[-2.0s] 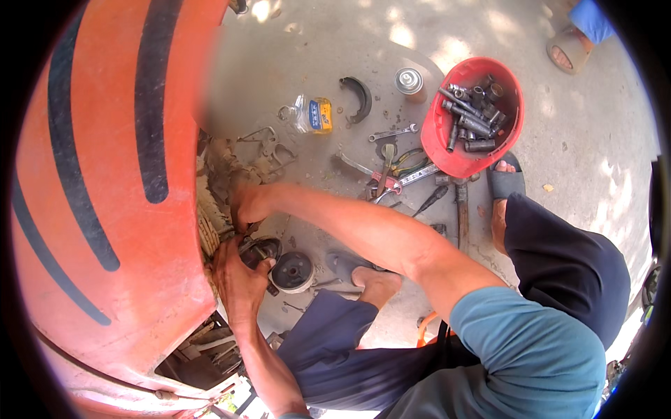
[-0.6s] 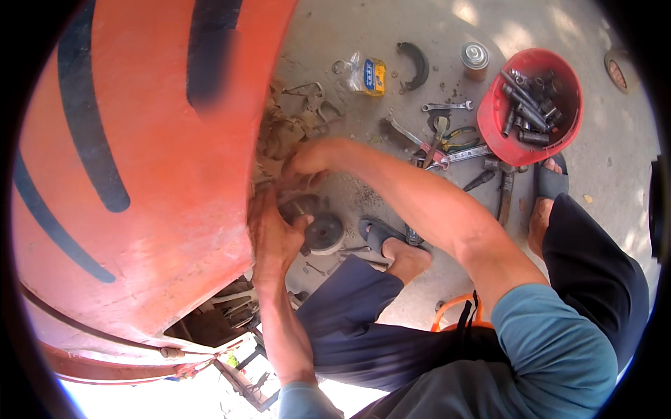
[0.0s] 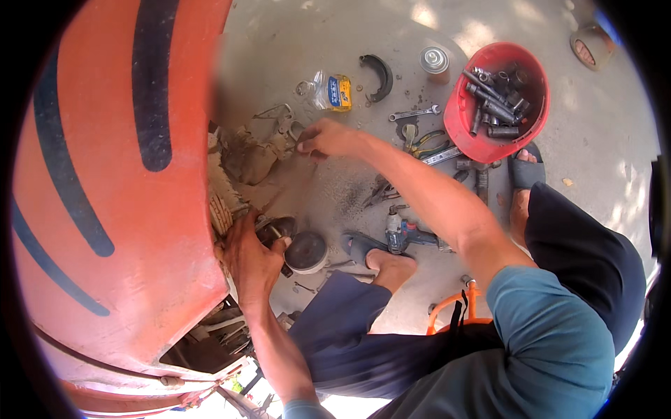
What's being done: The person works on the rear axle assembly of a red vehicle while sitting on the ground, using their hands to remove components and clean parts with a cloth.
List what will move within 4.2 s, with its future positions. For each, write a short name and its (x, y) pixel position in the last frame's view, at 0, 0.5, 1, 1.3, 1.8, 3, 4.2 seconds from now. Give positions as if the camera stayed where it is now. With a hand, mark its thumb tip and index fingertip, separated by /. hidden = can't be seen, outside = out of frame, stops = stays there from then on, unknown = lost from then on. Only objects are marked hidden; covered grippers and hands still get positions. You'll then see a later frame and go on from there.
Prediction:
small metal nut: hidden (406, 83) (295, 152) (286, 155) hidden hidden hidden
right hand: (300, 147)/(298, 149) (408, 95)/(409, 88) (300, 151)/(291, 148) (298, 152)/(288, 148) (265, 190)/(258, 184) (255, 209)/(256, 206) (248, 214)/(260, 207)

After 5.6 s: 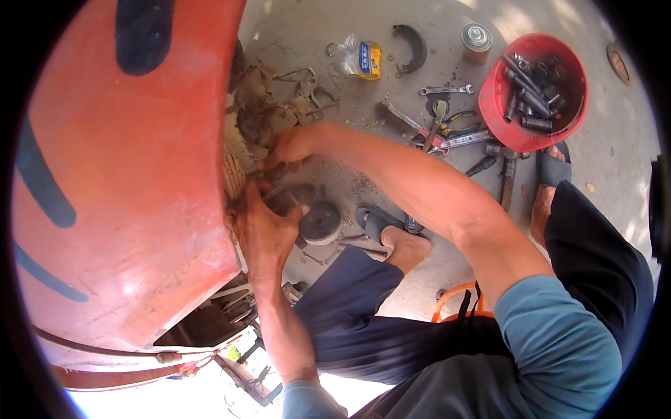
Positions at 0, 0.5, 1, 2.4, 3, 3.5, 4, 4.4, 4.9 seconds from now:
small silver combination wrench: (446, 90) (446, 90) (446, 90) (446, 90) (446, 90) (434, 89) (425, 87) (417, 64) (293, 159)
right hand: (263, 175)/(279, 172) (269, 181)/(280, 173) (269, 182)/(285, 173) (263, 178)/(281, 171) (450, 86)/(449, 81) (444, 87)/(444, 78) (433, 91)/(432, 87) (431, 71)/(429, 64) (329, 101)/(306, 115)

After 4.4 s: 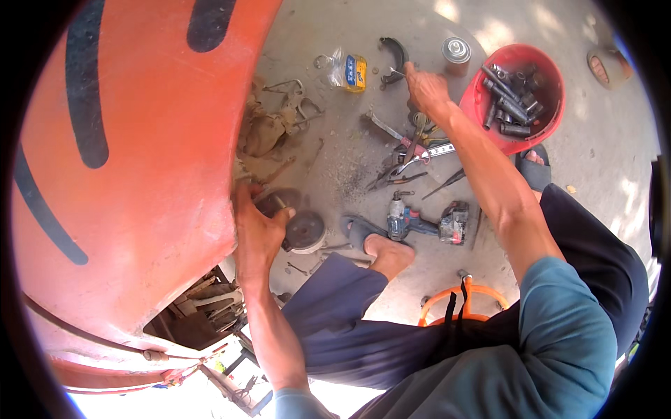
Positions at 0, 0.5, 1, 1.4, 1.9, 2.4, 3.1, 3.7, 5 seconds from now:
small silver combination wrench: (401, 74) (287, 149) (293, 144) (286, 158) hidden hidden (293, 157) hidden (271, 157)
left hand: (289, 211)/(262, 191) (290, 210)/(262, 186) (291, 213)/(264, 184) (292, 209)/(262, 182) (288, 204)/(256, 183) (292, 199)/(261, 177) (288, 209)/(260, 188) (283, 203)/(249, 180) (286, 209)/(259, 188)
right hand: (414, 83)/(413, 76) (318, 107)/(295, 120) (300, 129)/(290, 146) (286, 141)/(279, 158) (242, 174)/(257, 179) (247, 174)/(253, 164) (296, 142)/(292, 152) (245, 179)/(252, 169) (270, 156)/(277, 157)

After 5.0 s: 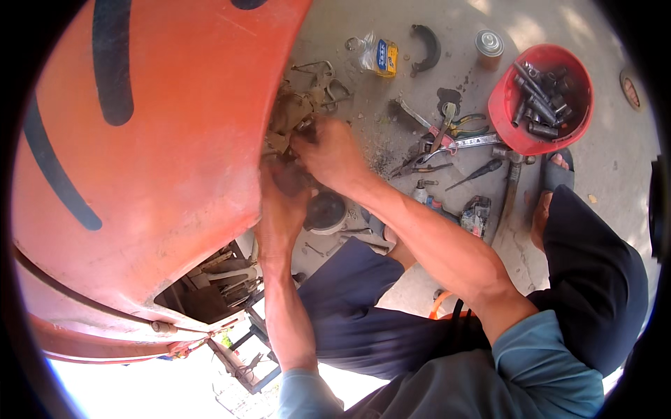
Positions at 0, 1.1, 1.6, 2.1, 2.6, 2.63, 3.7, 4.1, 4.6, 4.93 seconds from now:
small silver combination wrench: (297, 136) (310, 131) (277, 140) (299, 125) (320, 112) (320, 112) hidden hidden (314, 133) (315, 143)
left hand: (307, 189)/(281, 167) (310, 192)/(281, 169) (306, 187)/(277, 161) (315, 189)/(278, 164) (296, 200)/(300, 192) (298, 200)/(301, 192) (313, 179)/(304, 173) (315, 183)/(309, 175) (295, 182)/(312, 185) (297, 181)/(313, 185)
right hand: (295, 136)/(302, 137) (312, 120)/(314, 131) (279, 151)/(288, 144) (281, 135)/(288, 135) (306, 117)/(306, 130) (305, 117)/(305, 130) (258, 175)/(262, 163) (259, 165)/(267, 156) (323, 122)/(318, 129) (325, 126)/(319, 134)

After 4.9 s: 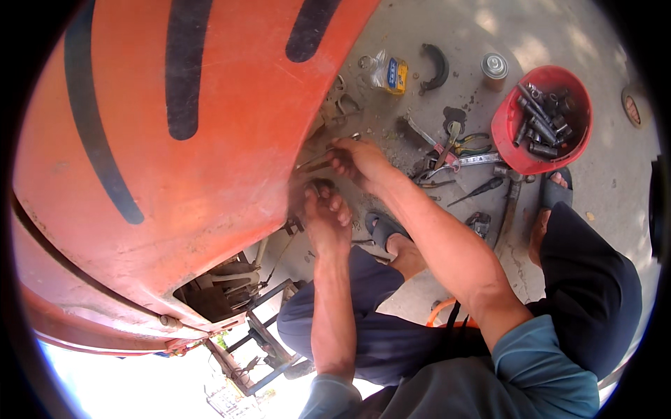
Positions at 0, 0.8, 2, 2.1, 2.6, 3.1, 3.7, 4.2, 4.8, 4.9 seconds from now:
small silver combination wrench: (326, 155) hidden (325, 153) (326, 152) hidden hidden (335, 141) (328, 141) hidden hidden
left hand: (307, 190)/(322, 195) (335, 197)/(314, 184) (308, 190)/(324, 195) (309, 189)/(325, 194) (337, 199)/(320, 186) (328, 187)/(313, 180) (306, 190)/(321, 196) (305, 193)/(321, 195) (313, 184)/(320, 169) (317, 183)/(322, 169)
right hand: (336, 140)/(331, 146) (276, 175)/(281, 166) (335, 142)/(330, 146) (336, 140)/(330, 146) (270, 189)/(268, 178) (288, 157)/(293, 145) (329, 135)/(325, 143) (319, 149)/(319, 151) (295, 156)/(301, 146) (300, 155)/(305, 144)

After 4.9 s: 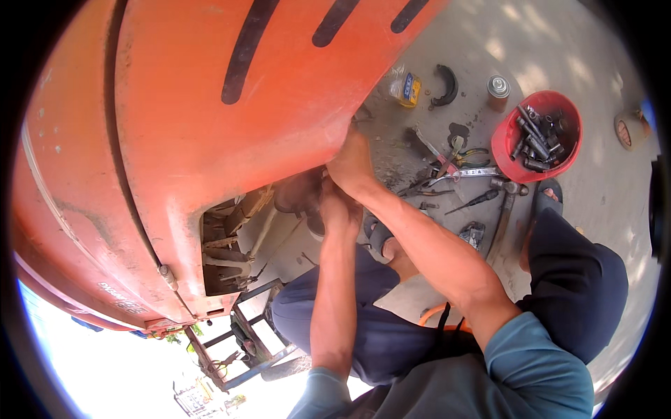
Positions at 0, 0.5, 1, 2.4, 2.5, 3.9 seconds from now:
small silver combination wrench: hidden hidden (376, 111) (431, 173) (430, 172) (409, 180)
left hand: (330, 174)/(337, 162) (334, 165)/(352, 165) (336, 156)/(353, 158) (421, 174)/(429, 181) (421, 175)/(428, 182) (412, 177)/(416, 179)
right hand: (322, 142)/(327, 135) (334, 117)/(335, 119) (370, 121)/(379, 126) (435, 189)/(447, 174) (434, 189)/(446, 173) (422, 198)/(434, 178)

